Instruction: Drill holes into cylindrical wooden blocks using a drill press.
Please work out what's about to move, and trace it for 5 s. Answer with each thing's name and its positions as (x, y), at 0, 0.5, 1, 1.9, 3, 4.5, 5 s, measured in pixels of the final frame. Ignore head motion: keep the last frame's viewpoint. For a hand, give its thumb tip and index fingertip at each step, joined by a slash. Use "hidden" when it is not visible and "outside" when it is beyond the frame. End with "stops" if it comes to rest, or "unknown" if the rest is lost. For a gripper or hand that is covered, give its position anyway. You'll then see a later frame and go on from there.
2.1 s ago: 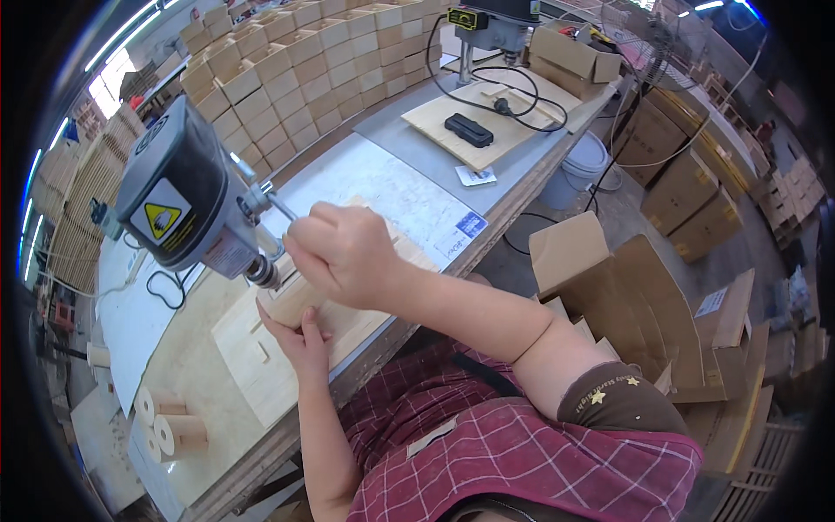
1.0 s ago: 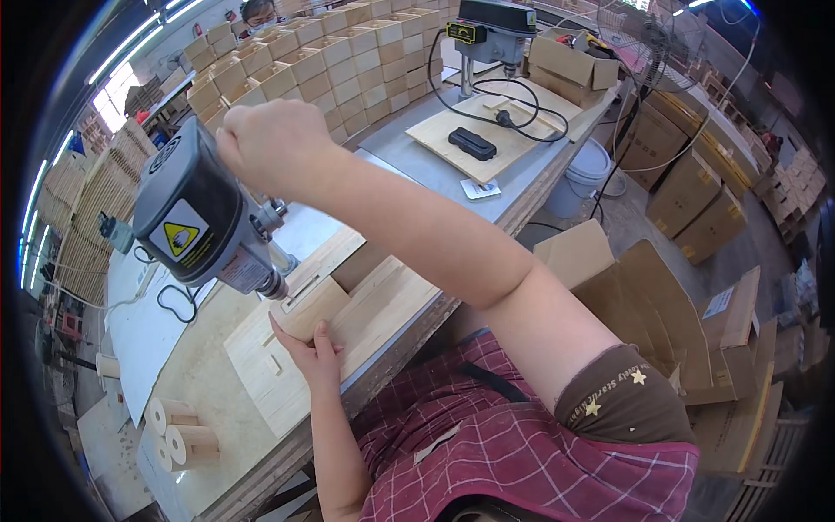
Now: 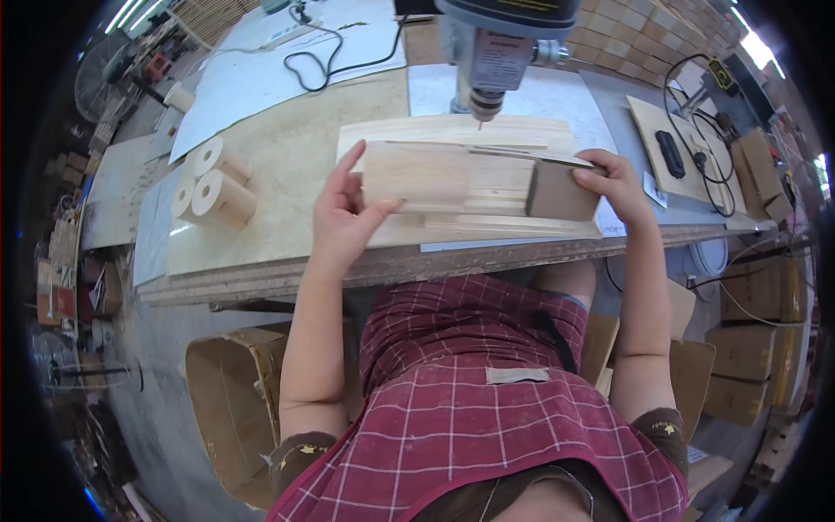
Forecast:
cylindrical wooden block: (415, 177) (380, 196) (318, 180) (214, 165) (233, 165) stops
slotted wooden drilling jig: (541, 187) (526, 193) (533, 184) (543, 189) (565, 196) stops
left hand: (391, 198)/(362, 145) (330, 181)/(338, 172) (269, 176)/(286, 162) (245, 160)/(229, 139) (427, 238)/(424, 209) (514, 297)/(539, 285) (564, 313)/(586, 303)
right hand: (575, 177)/(573, 159) (572, 189)/(573, 170) (580, 186)/(581, 170) (576, 191)/(577, 172) (664, 351)/(664, 350) (587, 380)/(603, 374) (637, 365)/(650, 356)

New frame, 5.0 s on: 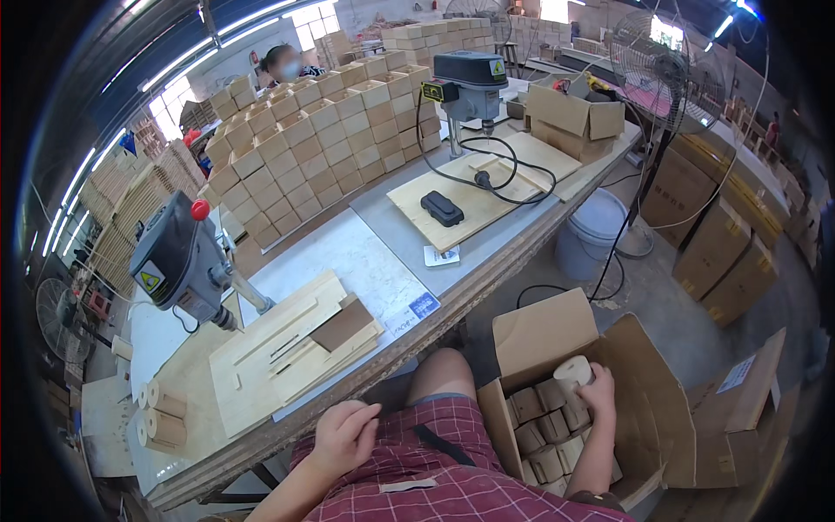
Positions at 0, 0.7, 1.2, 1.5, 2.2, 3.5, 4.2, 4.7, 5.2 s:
cylindrical wooden block: (573, 375) (326, 413) (266, 391) (281, 380) (295, 367) (266, 352) stops
slotted wooden drilling jig: (326, 334) (326, 334) (353, 330) (362, 325) (342, 335) (306, 319) stops
drill press feed lever with red knob: (209, 235) (209, 235) (209, 235) (209, 235) (209, 235) (232, 263) (191, 285) (186, 319) (193, 321)
left hand: (373, 423)/(376, 408) (329, 453)/(286, 400) (265, 416)/(232, 390) (280, 407)/(244, 372) (289, 386)/(258, 358) (273, 367)/(237, 349) stops
right hand: (576, 389)/(586, 370) (328, 402)/(318, 382) (345, 317)/(343, 288) (359, 321)/(359, 298) (350, 325)/(348, 279) (275, 254)/(282, 232) (212, 233)/(239, 230) (250, 291)/(246, 283) (260, 301)/(258, 299)

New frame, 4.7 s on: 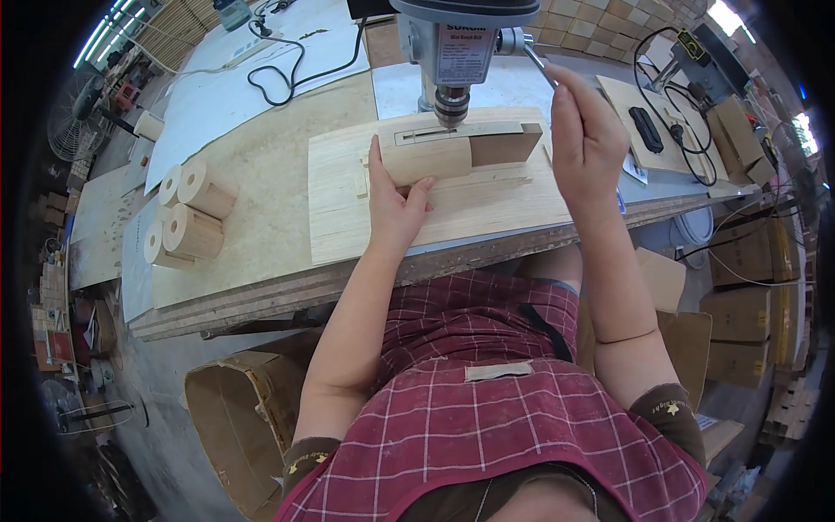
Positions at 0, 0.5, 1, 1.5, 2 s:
cylindrical wooden block: (427, 157) (426, 156) (455, 150) stops
slotted wooden drilling jig: (488, 142) (489, 143) (516, 141) stops
drill press feed lever with red knob: (545, 70) (543, 81) (566, 9) (571, 67) (564, 89)
left hand: (428, 181)/(374, 138) (429, 181)/(374, 139) (451, 176)/(402, 132) stops
right hand: (557, 92)/(551, 77) (546, 109)/(541, 103) outside (558, 73)/(556, 84) (541, 111)/(539, 115)

